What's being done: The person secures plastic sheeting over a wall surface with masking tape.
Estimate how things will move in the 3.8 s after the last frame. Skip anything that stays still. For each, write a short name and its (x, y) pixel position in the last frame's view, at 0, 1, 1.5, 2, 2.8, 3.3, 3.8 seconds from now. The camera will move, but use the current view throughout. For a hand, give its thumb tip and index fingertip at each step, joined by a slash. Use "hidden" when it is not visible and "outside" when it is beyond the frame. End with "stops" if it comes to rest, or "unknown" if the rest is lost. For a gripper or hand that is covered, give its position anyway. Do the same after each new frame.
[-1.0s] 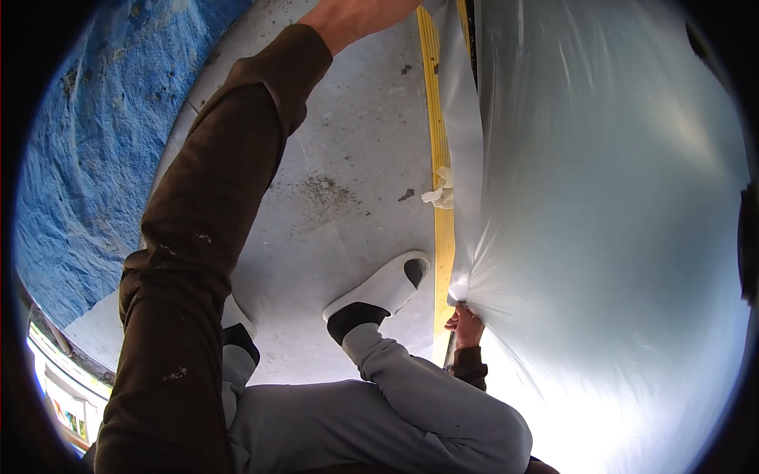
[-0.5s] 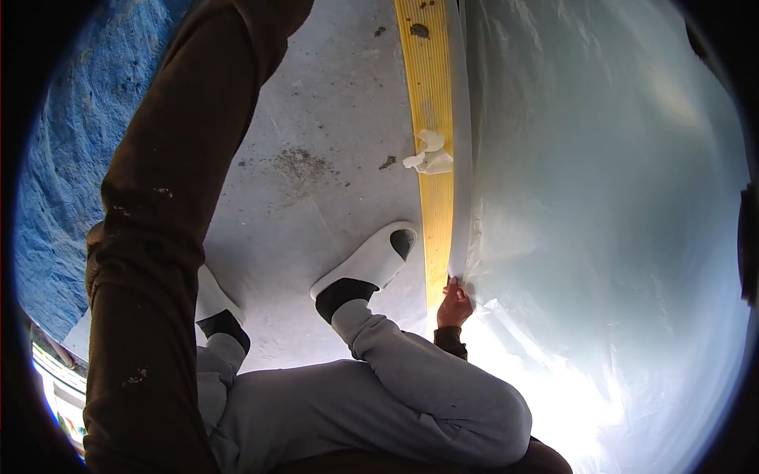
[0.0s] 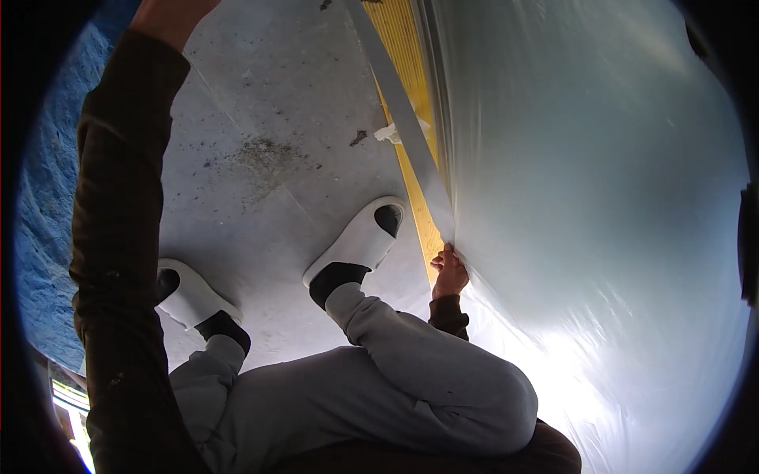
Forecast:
long strip of masking tape: (404, 121) (297, 284) (306, 294) (322, 292) (356, 288) (363, 279) (368, 293)
translucent plastic sheeting: (593, 190) (577, 203) (574, 206) (569, 213) (548, 167) (563, 154) (553, 142)
right hand: (447, 245)/(445, 250) (451, 238)/(452, 243) (448, 244)/(448, 245) (446, 243)/(447, 243) (452, 231)/(447, 215) (454, 239)/(449, 228) (440, 249)/(431, 233)

